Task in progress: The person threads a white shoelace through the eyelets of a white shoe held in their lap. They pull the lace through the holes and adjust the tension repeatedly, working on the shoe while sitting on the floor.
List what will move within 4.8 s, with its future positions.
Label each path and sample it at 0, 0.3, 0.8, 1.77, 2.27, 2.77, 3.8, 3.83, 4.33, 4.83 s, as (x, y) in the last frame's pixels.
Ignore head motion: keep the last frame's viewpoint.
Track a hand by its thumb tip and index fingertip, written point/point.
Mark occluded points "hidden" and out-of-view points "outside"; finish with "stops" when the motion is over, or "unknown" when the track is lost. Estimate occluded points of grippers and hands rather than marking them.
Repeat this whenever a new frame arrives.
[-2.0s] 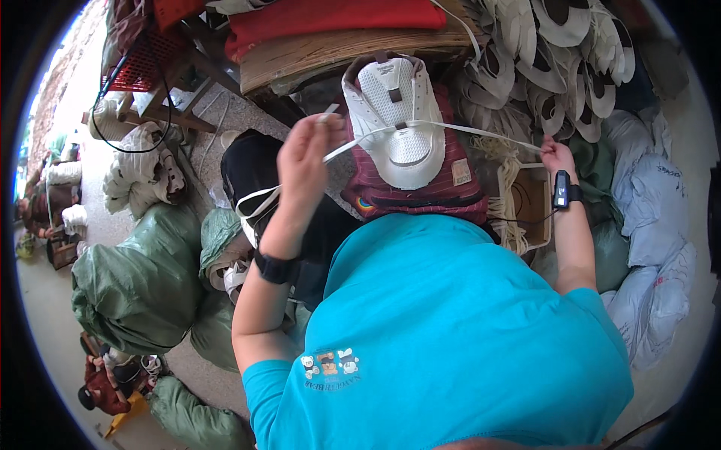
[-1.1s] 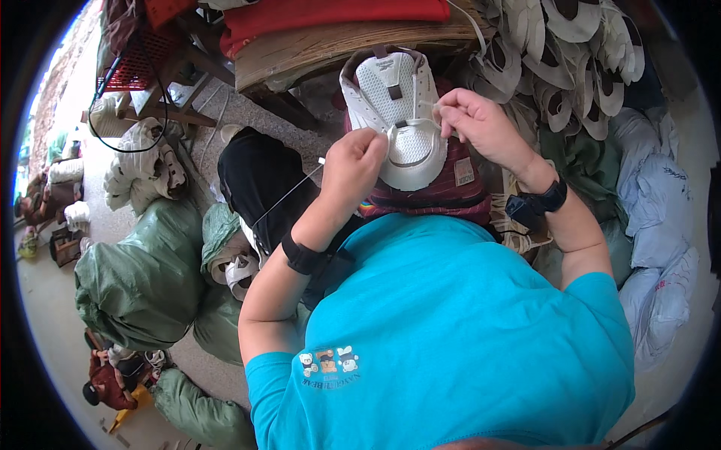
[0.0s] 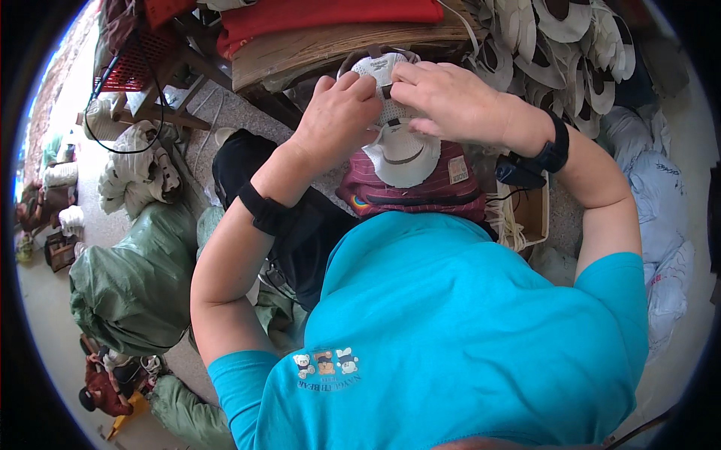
white shoelace: (399, 124) (401, 121) (404, 114) (387, 103) (377, 72) (442, 92) (381, 120) (381, 120) (384, 117) (362, 49)
left hand: (368, 135)/(370, 117) (376, 123)/(365, 119) (379, 80)/(374, 87) (378, 95)/(375, 89) (338, 85)/(352, 75) (412, 132)/(443, 142) (374, 134)/(360, 132) (372, 133)/(360, 132) (356, 117)/(363, 130) outside
right hand: (412, 120)/(408, 99) (427, 121)/(415, 98) (424, 116)/(424, 96) (391, 97)/(386, 94) outside unknown

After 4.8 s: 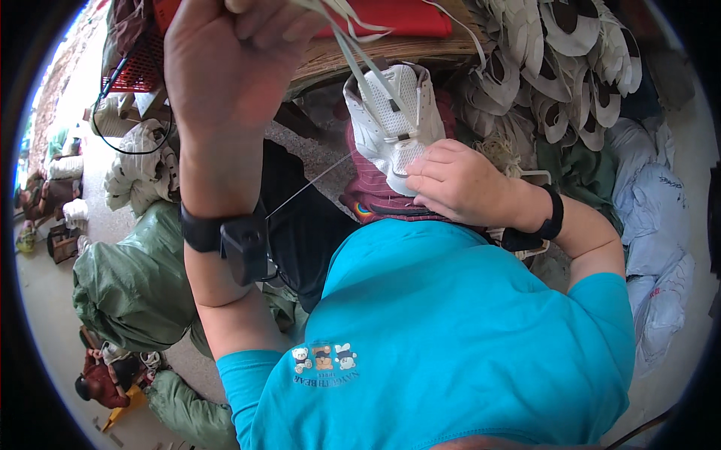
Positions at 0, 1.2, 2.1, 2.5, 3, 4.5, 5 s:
white shoelace: (372, 73) (405, 126) (405, 129) (402, 129) (402, 127) (393, 126) (419, 95)
left hand: outside/(236, 11) (149, 186)/(154, 179) (374, 136)/(380, 157) (373, 129)/(377, 147) (361, 133)/(368, 110) (358, 112)/(355, 112) (354, 138)/(361, 127)
right hand: (427, 199)/(414, 183) (603, 108)/(599, 103) (431, 119)/(435, 123) (423, 119)/(429, 111) (438, 122)/(424, 102) (397, 60)/(388, 79) unknown

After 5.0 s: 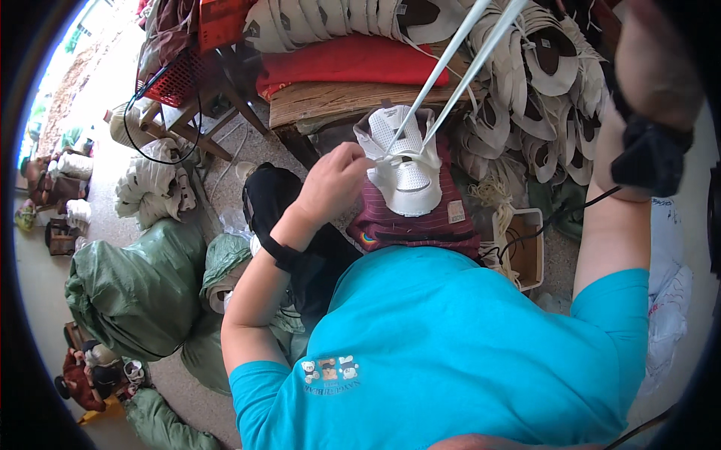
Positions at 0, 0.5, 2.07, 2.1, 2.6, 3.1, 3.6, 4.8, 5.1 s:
white shoelace: (419, 135) (408, 106) (398, 145) (399, 147) (403, 148) (396, 160) (401, 153) (385, 160) (352, 127)
left hand: (363, 171)/(370, 161) (396, 105)/(411, 117) (251, 134)/(260, 138) (242, 138)/(249, 143) (225, 165)/(211, 151) (382, 168)/(380, 173) (347, 152)/(338, 150) (262, 137)/(250, 124) (188, 84)/(177, 79)

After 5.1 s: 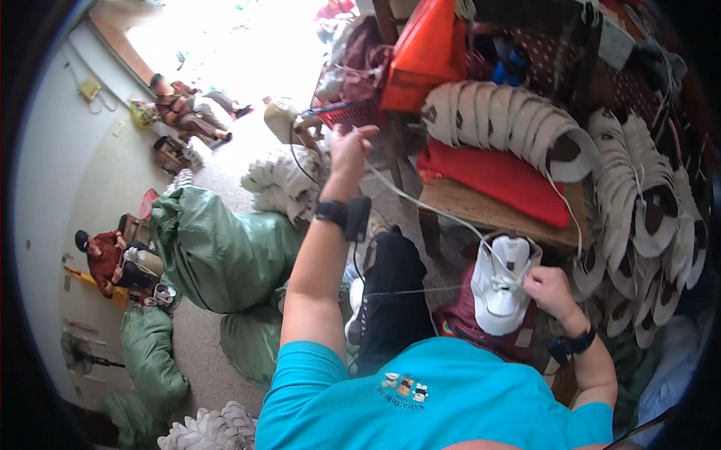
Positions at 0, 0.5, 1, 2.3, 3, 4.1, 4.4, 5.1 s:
white shoelace: (479, 238) (483, 242) (510, 268) (504, 283) stops
left hand: (361, 135)/(352, 123) (373, 138)/(354, 124) (475, 213)/(479, 211) (484, 275)/(483, 263) (482, 272)/(484, 263) (495, 270)/(496, 262) stops
right hand: (526, 282)/(531, 284) (537, 265)/(541, 276) (544, 268)/(549, 272) (521, 265)/(522, 270) (520, 272)/(522, 272) (519, 268)/(520, 262) (518, 275)/(518, 267) (519, 269)/(519, 262)

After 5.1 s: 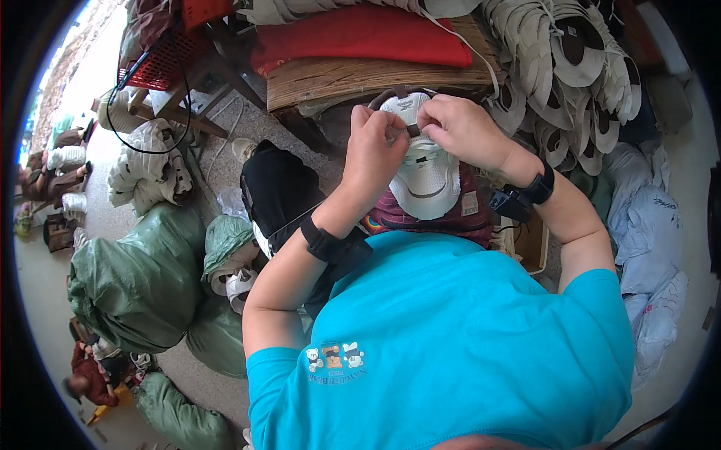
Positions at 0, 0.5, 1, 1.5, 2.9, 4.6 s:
left hand: (402, 137)/(398, 126) (402, 139)/(399, 130) (386, 136)/(384, 130) (360, 128)/(372, 112) (393, 139)/(392, 134) (403, 136)/(400, 132)
right hand: (430, 128)/(426, 120) (424, 127)/(418, 113) (410, 132)/(403, 124) (363, 89)/(360, 84) (420, 95)/(409, 87) (432, 131)/(435, 125)

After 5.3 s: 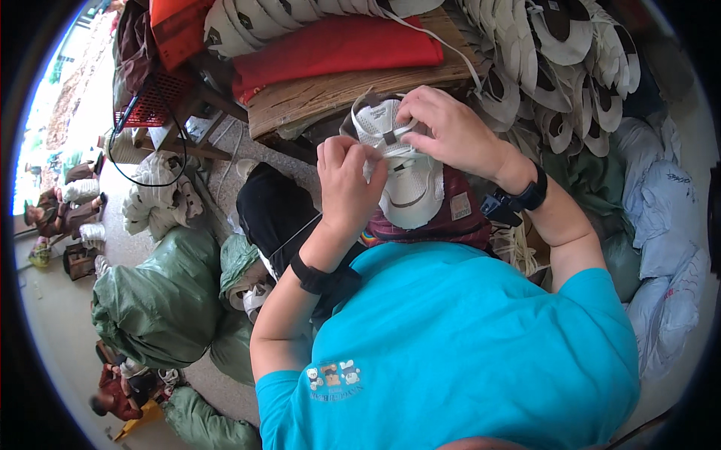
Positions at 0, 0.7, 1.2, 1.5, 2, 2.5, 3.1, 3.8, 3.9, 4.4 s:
left hand: (384, 165)/(372, 157) (366, 182)/(366, 188) (344, 155)/(339, 148) (365, 139)/(360, 120) (351, 149)/(352, 139) (246, 179)/(249, 168) (209, 183)/(210, 172) (367, 149)/(362, 148) (360, 149)/(357, 148) (309, 158)/(309, 152)
right hand: (411, 133)/(408, 119) (517, 70)/(511, 58) (515, 76)/(513, 68) (419, 149)/(425, 138) (436, 161)/(441, 157) (432, 155)/(422, 144) (420, 124)/(408, 119) (411, 134)/(415, 130) (414, 127)/(419, 124) (466, 116)/(465, 115)

